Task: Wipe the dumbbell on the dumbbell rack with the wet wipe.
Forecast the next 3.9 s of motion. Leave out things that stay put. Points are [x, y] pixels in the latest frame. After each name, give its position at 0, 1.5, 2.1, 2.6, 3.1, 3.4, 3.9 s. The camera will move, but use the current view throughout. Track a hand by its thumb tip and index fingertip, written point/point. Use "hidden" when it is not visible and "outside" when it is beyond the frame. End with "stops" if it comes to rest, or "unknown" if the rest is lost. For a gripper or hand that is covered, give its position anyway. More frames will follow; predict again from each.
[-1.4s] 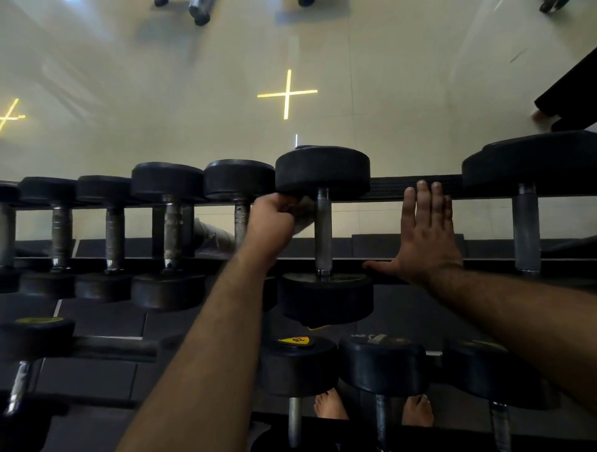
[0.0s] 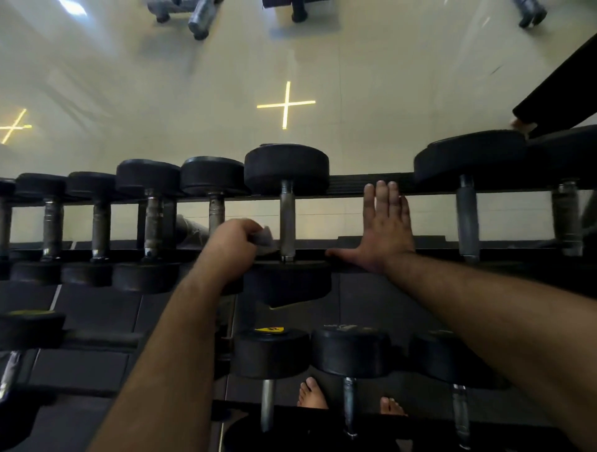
crumpled white wet wipe: [264, 240] [478, 191] [536, 229] [504, 196] [485, 242] [524, 220] [532, 257]
left hand: [247, 248]/[265, 237] [467, 202]/[481, 207] [526, 223]/[528, 223] [479, 202]/[498, 197] [472, 243]/[484, 244] [507, 217]/[531, 217] [506, 258]/[519, 264]
right hand: [324, 247]/[373, 181] [538, 232]/[589, 210] [538, 231]/[594, 206] [540, 233]/[592, 210] [552, 223]/[582, 205] [555, 224]/[581, 206] [560, 220]/[579, 209]

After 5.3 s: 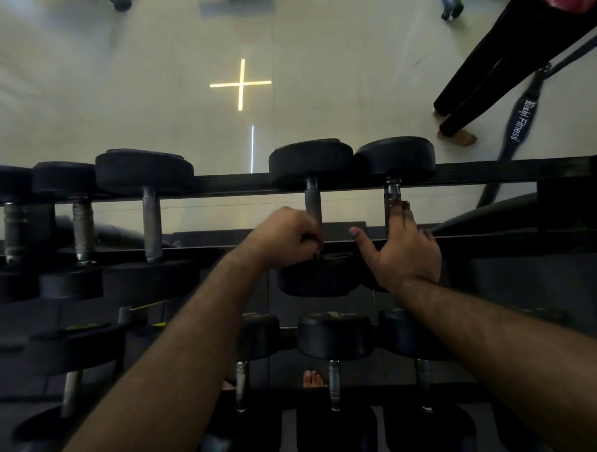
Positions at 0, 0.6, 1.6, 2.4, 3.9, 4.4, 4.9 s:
crumpled white wet wipe: [316, 252] [273, 207] [290, 239] [289, 220] [345, 206] [394, 211] [429, 199]
left hand: [312, 240]/[320, 242] [272, 212]/[271, 203] [284, 231]/[298, 236] [274, 222]/[293, 220] [339, 224]/[345, 205] [386, 219]/[399, 206] [428, 205]/[428, 202]
right hand: [353, 226]/[399, 202] [355, 226]/[398, 204] [354, 227]/[398, 202] [360, 223]/[398, 205] [386, 218]/[392, 214] [440, 243]/[468, 174] [439, 240]/[470, 172]

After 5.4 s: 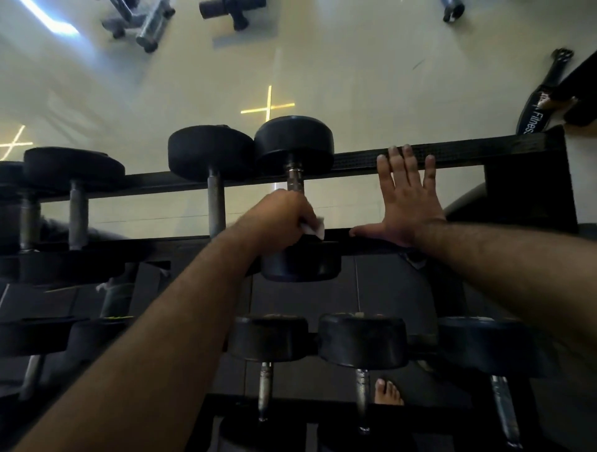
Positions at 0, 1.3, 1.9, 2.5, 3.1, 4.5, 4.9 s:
crumpled white wet wipe: [314, 227] [304, 225] [296, 229] [277, 174] [298, 176] [283, 222] [278, 222]
left hand: [305, 223]/[319, 220] [305, 222]/[304, 225] [285, 235]/[299, 234] [265, 177]/[277, 169] [292, 192]/[304, 177] [283, 222]/[292, 225] [262, 225]/[283, 226]

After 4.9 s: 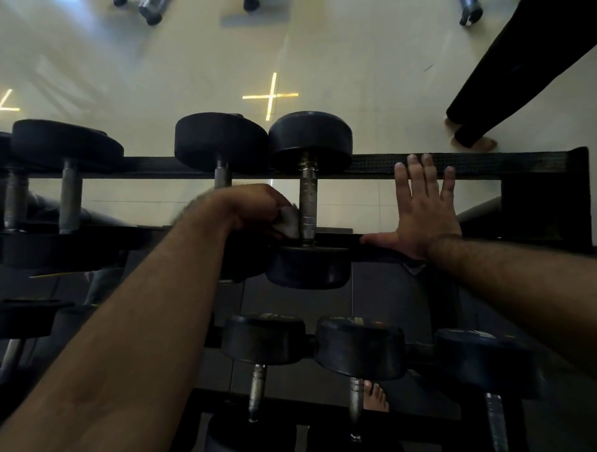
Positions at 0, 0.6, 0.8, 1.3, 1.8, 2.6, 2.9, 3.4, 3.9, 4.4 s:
crumpled white wet wipe: [287, 222] [297, 195] [298, 184] [341, 176] [297, 214] outside hidden hidden outside outside
left hand: [270, 224]/[293, 227] [291, 204]/[297, 214] [285, 189]/[299, 185] [318, 189]/[338, 183] [293, 207]/[300, 206] outside unknown
right hand: [359, 235]/[402, 168] [359, 234]/[403, 168] [359, 235]/[402, 168] [359, 234]/[403, 168] [359, 232]/[407, 166] outside outside unknown

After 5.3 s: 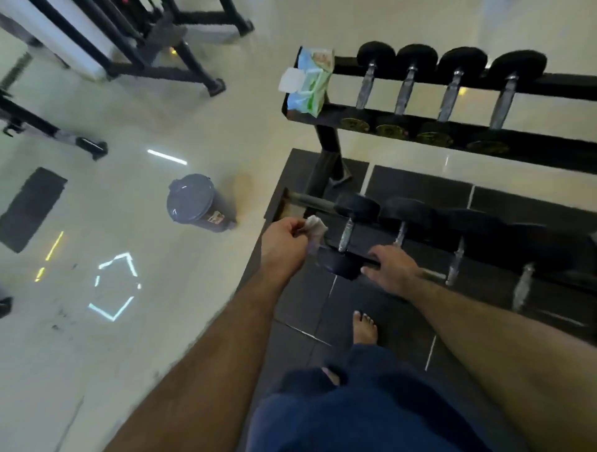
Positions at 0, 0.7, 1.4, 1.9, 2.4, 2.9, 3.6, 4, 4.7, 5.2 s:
crumpled white wet wipe: [313, 231] [343, 224] [344, 251] [352, 237] [352, 247] [349, 251] [355, 237] [348, 250] [340, 226] [338, 236]
left hand: [304, 237]/[310, 228] [337, 226]/[341, 222] [339, 243]/[342, 246] [343, 239]/[348, 240] [347, 243]/[352, 240] [340, 246]/[346, 248] [348, 235]/[349, 235] [341, 245]/[344, 247] [345, 225]/[346, 224] [349, 238]/[354, 240]
right hand: [361, 269]/[369, 256] [381, 238]/[401, 260] [371, 241]/[397, 255] [366, 238]/[401, 242] [367, 240]/[400, 243] [365, 240]/[398, 244] [352, 252]/[391, 248] [349, 251]/[384, 254] stops

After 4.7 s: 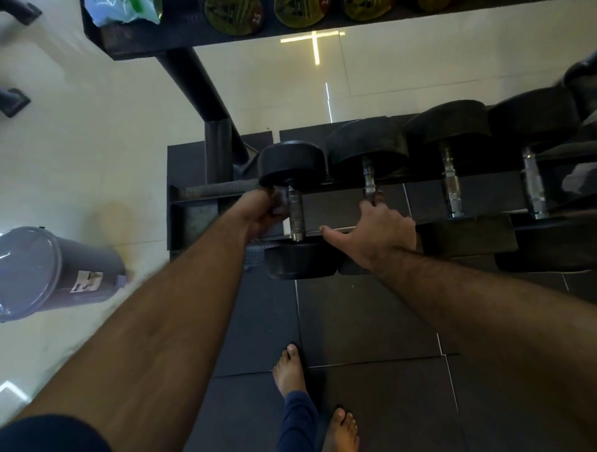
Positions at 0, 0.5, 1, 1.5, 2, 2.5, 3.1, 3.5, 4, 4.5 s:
crumpled white wet wipe: [279, 202] [284, 219] [303, 229] [293, 195] [305, 193] [316, 206] [282, 223] [278, 229] [361, 184] hidden
left hand: [285, 198]/[287, 195] [300, 214]/[309, 214] [293, 230]/[305, 229] [288, 208]/[292, 203] [288, 217]/[299, 203] [303, 226]/[307, 224] [284, 233]/[288, 230] [272, 229]/[280, 229] [353, 197]/[363, 188] [388, 204]/[387, 201]
right hand: [318, 225]/[363, 206] [318, 223]/[363, 207] [316, 223]/[362, 207] [318, 223]/[362, 206] [317, 222]/[361, 205] [318, 222]/[362, 204] [320, 221]/[364, 203] [321, 220]/[362, 205] [428, 205]/[457, 183] [425, 219]/[440, 200]

